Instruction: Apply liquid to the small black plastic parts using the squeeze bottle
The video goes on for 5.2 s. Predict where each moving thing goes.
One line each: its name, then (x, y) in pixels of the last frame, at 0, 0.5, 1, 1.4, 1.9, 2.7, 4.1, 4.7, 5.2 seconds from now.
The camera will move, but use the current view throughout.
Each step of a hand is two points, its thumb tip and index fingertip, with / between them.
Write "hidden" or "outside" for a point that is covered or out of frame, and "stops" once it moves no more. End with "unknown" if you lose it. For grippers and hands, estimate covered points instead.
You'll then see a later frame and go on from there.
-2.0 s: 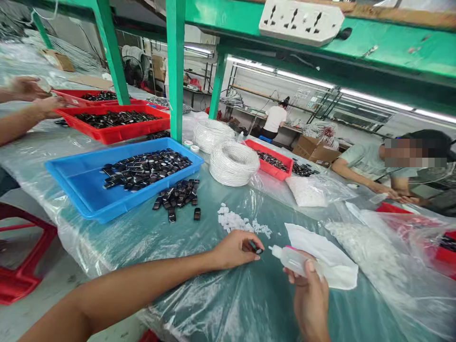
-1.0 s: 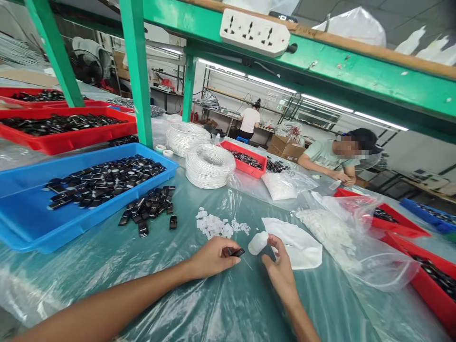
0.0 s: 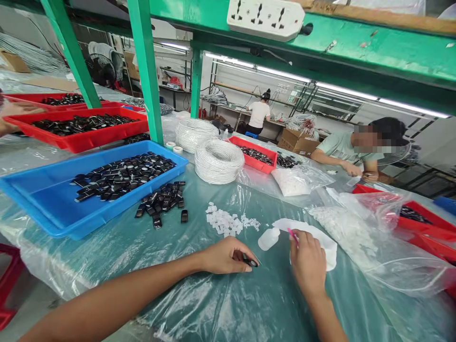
pink-handled pick tool: (293, 235) (305, 261) (294, 262) (291, 260) (286, 268) (284, 279) hidden (292, 252) (292, 252)
small black plastic part: (250, 261) (249, 258) (249, 255) (248, 256) (249, 255) (250, 253) (250, 262) (249, 274) (248, 269)
left hand: (255, 273)/(262, 267) (255, 269)/(260, 263) (256, 266)/(260, 260) (255, 266)/(260, 260) (255, 265)/(260, 258) (255, 262)/(260, 255) (253, 273)/(259, 266) (250, 287)/(261, 279) (251, 282)/(262, 273)
right hand: (293, 237)/(293, 232) (315, 266)/(317, 255) (301, 262)/(292, 258) (298, 262)/(290, 258) (289, 270)/(283, 264) (284, 285)/(279, 278) (273, 235)/(285, 228) (249, 233)/(242, 226) (252, 227)/(248, 222)

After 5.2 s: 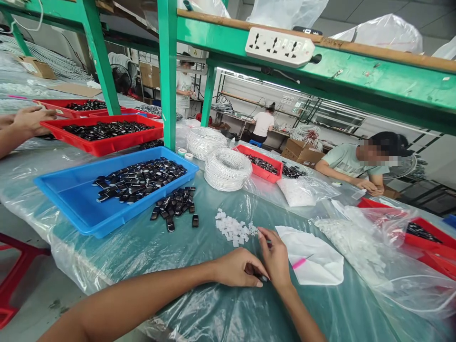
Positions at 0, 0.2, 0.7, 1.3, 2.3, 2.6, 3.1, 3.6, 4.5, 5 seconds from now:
small black plastic part: (259, 276) (262, 270) (261, 255) (259, 250) (258, 246) (260, 251) (261, 253) (260, 251) (264, 252) (258, 257)
left hand: (263, 289)/(273, 281) (267, 281)/(271, 274) (268, 262)/(262, 268) (265, 254)/(264, 264) (265, 251)/(267, 255) (267, 259)/(267, 261) (268, 263)/(265, 265) (268, 260)/(262, 265) (270, 259)/(272, 267) (268, 251)/(268, 265)
right hand: (263, 234)/(257, 229) (274, 244)/(270, 239) (269, 256)/(267, 248) (266, 258)/(263, 245) (270, 249)/(264, 247) (274, 248)/(271, 241) (271, 252)/(267, 241) (269, 252)/(266, 241) (270, 257)/(273, 243) (268, 256)/(267, 248)

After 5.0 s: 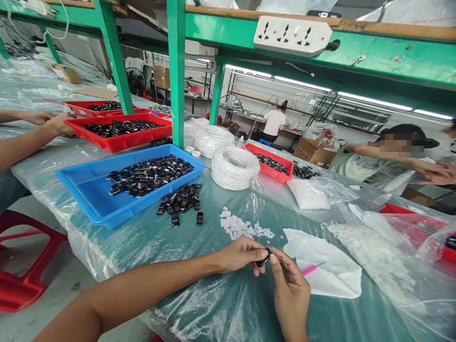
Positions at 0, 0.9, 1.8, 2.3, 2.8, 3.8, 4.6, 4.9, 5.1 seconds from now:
small black plastic part: hidden hidden (195, 200) (228, 211) (220, 208) (228, 215) (239, 250) (247, 250) (257, 255)
left hand: (273, 253)/(273, 269) (203, 177)/(202, 179) (201, 207)/(201, 199) (237, 211)/(230, 206) (233, 206)/(232, 208) (231, 213)/(233, 218) (244, 260)/(244, 251) (253, 264)/(254, 254) (262, 269)/(266, 261)
right hand: (273, 259)/(273, 250) (269, 260)/(267, 250) (266, 267)/(261, 259) (266, 268)/(259, 261) (266, 268)/(260, 262) (266, 270)/(259, 263) (269, 268)/(263, 262) (301, 264)/(295, 259) (313, 274)/(302, 262)

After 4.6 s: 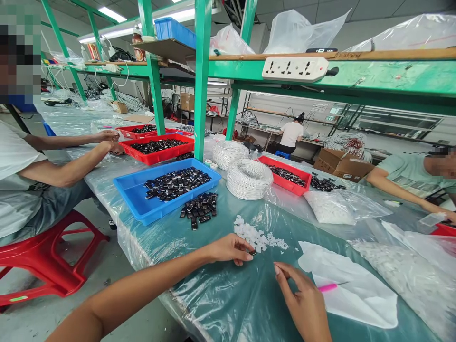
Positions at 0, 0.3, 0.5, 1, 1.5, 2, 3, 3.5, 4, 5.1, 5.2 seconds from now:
pink-handled pick tool: (328, 287) (321, 287) (326, 288) (324, 286) (322, 281) (352, 269) (317, 280) (310, 279) (295, 284) (312, 288) (309, 287)
small black plastic part: (251, 253) (258, 254) (268, 260) (271, 263) (271, 264) (269, 262) stops
left hand: (255, 261)/(256, 256) (264, 266)/(266, 259) (273, 273)/(277, 267) (278, 276)/(282, 269) (276, 277)/(281, 270) (276, 275)/(280, 268) (276, 272)/(280, 266) (272, 269)/(276, 265) (272, 267)/(274, 265) (275, 270)/(279, 262) (276, 269)/(280, 261)
right hand: (280, 273)/(275, 268) (315, 275)/(310, 271) (329, 288)/(318, 275) (337, 291)/(319, 278) (329, 285)/(317, 276) (342, 268)/(345, 270) (305, 280)/(297, 273) (297, 274)/(290, 273) (284, 280)/(279, 272) (299, 284)/(293, 273) (294, 281)/(288, 274)

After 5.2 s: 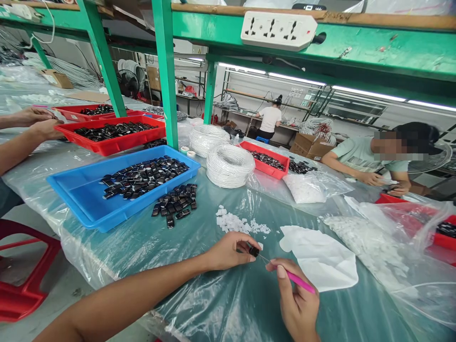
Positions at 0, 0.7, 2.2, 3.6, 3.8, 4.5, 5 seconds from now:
pink-handled pick tool: (292, 276) (289, 257) (291, 258) (298, 258) (299, 259) (298, 258) (298, 267)
small black plastic part: (254, 251) (253, 245) (254, 246) (258, 247) (258, 247) (258, 247) (254, 262)
left hand: (259, 261)/(263, 251) (256, 254)/(260, 243) (256, 254)/(259, 238) (259, 257)/(264, 240) (259, 257)/(264, 241) (259, 257)/(264, 241) (254, 268)/(263, 261)
right hand: (277, 271)/(271, 265) (283, 249)/(275, 248) (283, 251)/(277, 251) (289, 250)/(282, 252) (289, 251)/(282, 252) (288, 251)/(282, 253) (282, 263)/(276, 269)

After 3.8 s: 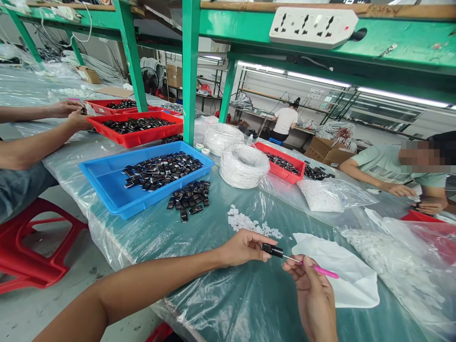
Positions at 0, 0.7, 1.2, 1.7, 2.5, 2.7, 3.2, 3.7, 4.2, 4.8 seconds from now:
pink-handled pick tool: (317, 269) (316, 268) (317, 278) (306, 293) (304, 286) (301, 287) (300, 285) (300, 285) (313, 292) (329, 284)
small black plastic part: (273, 251) (273, 251) (268, 265) (267, 269) (267, 271) (267, 271) (267, 272) (267, 272) (267, 272) (263, 240)
left hand: (275, 261)/(279, 245) (275, 262)/(279, 245) (267, 271)/(277, 265) (265, 274)/(276, 276) (268, 277)/(276, 275) (268, 278)/(276, 274) (268, 279)/(276, 276) (268, 279)/(275, 275) (269, 281)/(278, 277) (271, 247)/(271, 244)
right hand: (306, 259)/(298, 260) (305, 259)/(298, 261) (300, 271)/(291, 276) (286, 283)/(280, 285) (286, 278)/(283, 283) (283, 279)/(280, 284) (284, 278)/(280, 283) (284, 278)/(281, 285) (293, 283)/(288, 288) (344, 289)/(331, 273)

